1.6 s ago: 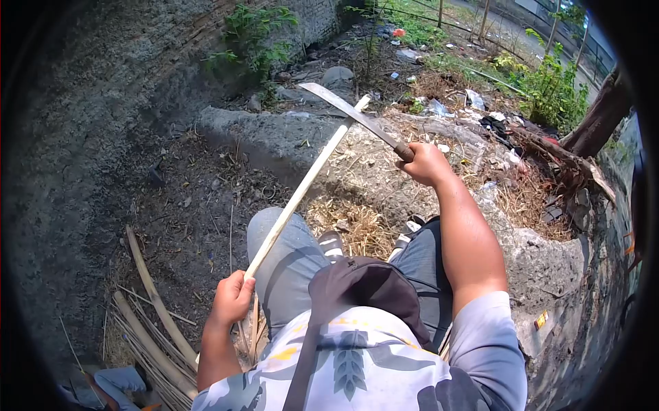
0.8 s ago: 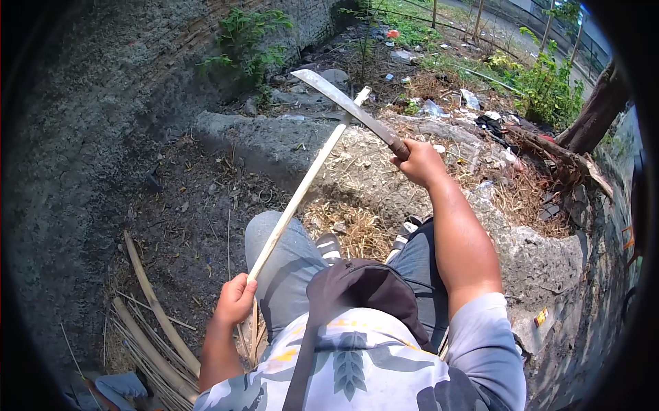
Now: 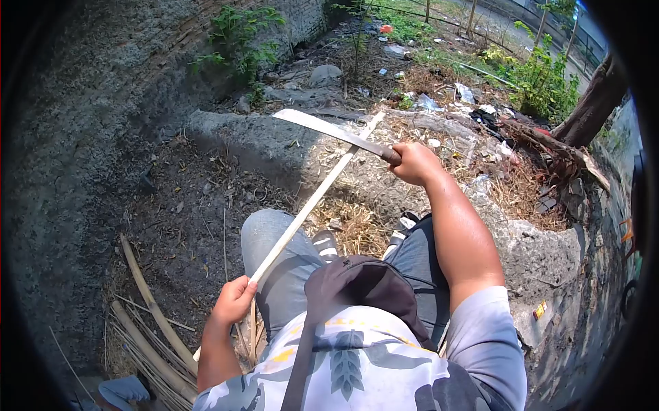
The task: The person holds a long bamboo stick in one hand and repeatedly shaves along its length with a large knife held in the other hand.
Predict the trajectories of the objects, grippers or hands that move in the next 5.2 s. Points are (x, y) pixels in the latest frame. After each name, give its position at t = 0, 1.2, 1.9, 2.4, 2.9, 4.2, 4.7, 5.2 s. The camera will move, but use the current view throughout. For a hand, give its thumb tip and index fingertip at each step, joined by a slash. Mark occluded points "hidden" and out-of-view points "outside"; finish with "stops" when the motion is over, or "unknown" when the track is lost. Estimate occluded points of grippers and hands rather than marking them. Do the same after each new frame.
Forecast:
long bamboo stick: (308, 207) (298, 207) (297, 203) (305, 216) (282, 203) (312, 168) (310, 185) (308, 183)
machete with wooden handle: (342, 134) (341, 108) (353, 117) (331, 157) (337, 126) (354, 122) (338, 124) (336, 171)
left hand: (256, 283)/(253, 294) (243, 294)/(244, 309) (248, 286)/(248, 302) (256, 289)/(256, 303) (249, 285)/(252, 300) (254, 235)/(254, 247) (257, 260)/(256, 268) (262, 260)/(258, 271)
right hand: (394, 168)/(395, 160) (399, 146)/(399, 141) (407, 152)/(406, 147) (393, 172)/(389, 167) (386, 164)/(389, 155) (389, 166)/(401, 163) (380, 167)/(391, 162) (403, 196)/(401, 189)

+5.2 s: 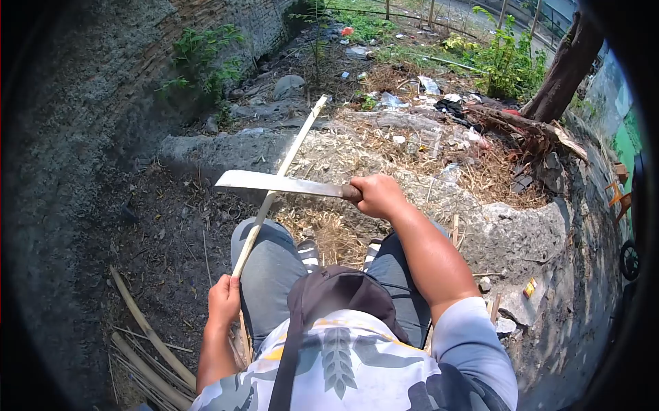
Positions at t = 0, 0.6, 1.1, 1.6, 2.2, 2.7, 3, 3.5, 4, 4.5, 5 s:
long bamboo stick: (269, 198) (271, 212) (265, 219) (262, 219) (269, 214) (276, 232) (274, 229) (263, 226) (273, 232) (273, 234) (271, 225)
machete with wooden handle: (291, 185) (297, 175) (286, 186) (313, 148) (291, 173) (330, 144) (289, 203) (289, 174) (311, 158) (345, 137) (300, 162)
left hand: (235, 276)/(234, 287) (229, 274)/(223, 288) (232, 273)/(223, 285) (233, 271)/(225, 283) (236, 273)/(229, 284) (240, 284)/(231, 294) (237, 284)/(228, 294) (233, 289)/(226, 299) (239, 285)/(231, 293) stops
right hand: (360, 199)/(357, 193) (364, 191)/(360, 183) (348, 197)/(345, 187) (361, 183)/(359, 177) (351, 195)/(348, 189) (367, 183)/(365, 178) (352, 205)/(348, 198) (343, 200)/(345, 191) (359, 187)/(361, 180) (373, 177)/(373, 172) (356, 187)/(356, 180)

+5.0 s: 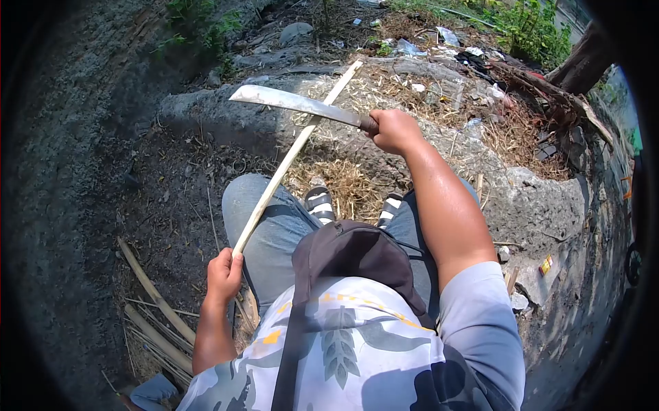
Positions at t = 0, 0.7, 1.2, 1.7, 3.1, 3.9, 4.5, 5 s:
long bamboo stick: (276, 180) (281, 176) (284, 181) (284, 184) (274, 184) (278, 188) (282, 177) (287, 169)
machete with wooden handle: (308, 106) (305, 103) (346, 80) (363, 75) (361, 76) (367, 79) (300, 134) (300, 116)
left hand: (239, 254)/(236, 264) (238, 243)/(234, 257) (239, 241)/(234, 255) (241, 240)/(235, 255) stops
right hand: (375, 135)/(374, 127) (376, 129)/(372, 121) (365, 130)/(369, 129) (396, 122)/(396, 117) (392, 123)/(395, 120) (398, 123)/(400, 118) (376, 137)/(371, 130) (358, 151)/(361, 139)

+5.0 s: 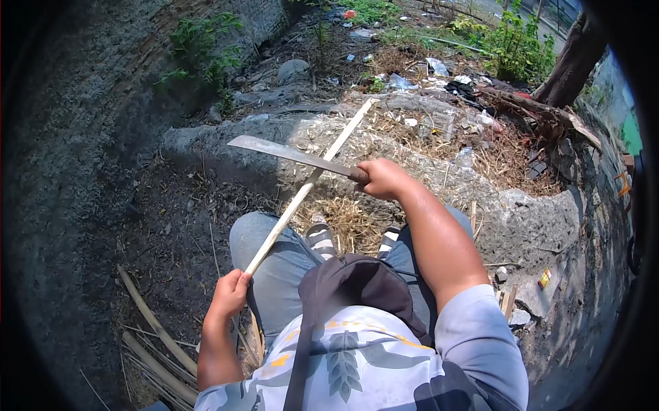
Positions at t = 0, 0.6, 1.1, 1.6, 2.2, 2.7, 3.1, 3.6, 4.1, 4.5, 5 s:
long bamboo stick: (291, 208) (288, 210) (282, 202) (285, 200) (287, 203) (289, 201) (288, 205) (288, 194) (280, 193) (277, 189) (277, 183)
machete with wooden handle: (303, 157) (301, 170) (297, 160) (285, 195) (289, 187) (290, 181) (309, 154) (307, 150) (312, 143) (277, 213) (300, 133)
right hand: (357, 189)/(360, 178) (368, 185)/(365, 181) (366, 180)/(358, 174) (355, 188)/(348, 183) (359, 187)/(352, 181) (360, 190)/(354, 183) (365, 179)/(367, 172) (353, 181)/(368, 169) (373, 172)/(374, 165) (342, 197)/(342, 194) (360, 176)/(357, 167)

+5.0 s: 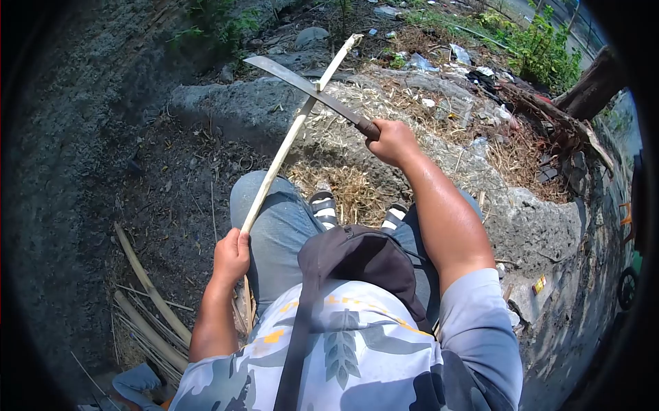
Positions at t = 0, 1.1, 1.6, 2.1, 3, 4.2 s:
long bamboo stick: (287, 143) (297, 157) stops
machete with wooden handle: (317, 94) (302, 151) (311, 123) (344, 107) (359, 84) (298, 148)
right hand: (374, 145)/(373, 136) (376, 157)/(370, 150) (372, 152)/(372, 145) (392, 145)/(395, 137) (402, 134)/(402, 129) (370, 152)/(367, 147)

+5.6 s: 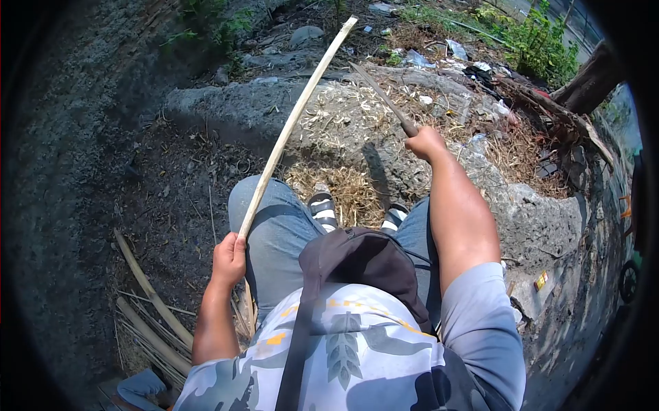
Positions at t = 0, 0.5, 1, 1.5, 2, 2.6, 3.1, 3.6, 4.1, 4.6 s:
long bamboo stick: (281, 141) (281, 142) (239, 116) (293, 133) (292, 110) (296, 125) (297, 136) (306, 136) (316, 154) (292, 125)
machete with wooden handle: (388, 101) (361, 91) (391, 68) (393, 54) (275, 127) (270, 148) (295, 99) (281, 145) (306, 102) (270, 161)
left hand: (242, 236)/(242, 246) (241, 237)/(241, 246) (213, 230)/(216, 238) (231, 217)/(233, 228) (237, 199)/(240, 216) (275, 232)/(259, 237) (279, 243)/(260, 242) (287, 246)/(269, 242) (285, 256)/(268, 255) (287, 236)/(266, 237)
right hand: (410, 143)/(413, 141) (388, 139)/(391, 132) (391, 120)/(397, 122) (385, 108)/(394, 109) (358, 144)/(360, 136) (354, 149)/(357, 142) (357, 143)/(362, 135) (365, 155)/(362, 148) (377, 138)/(375, 128) (353, 161)/(352, 153)

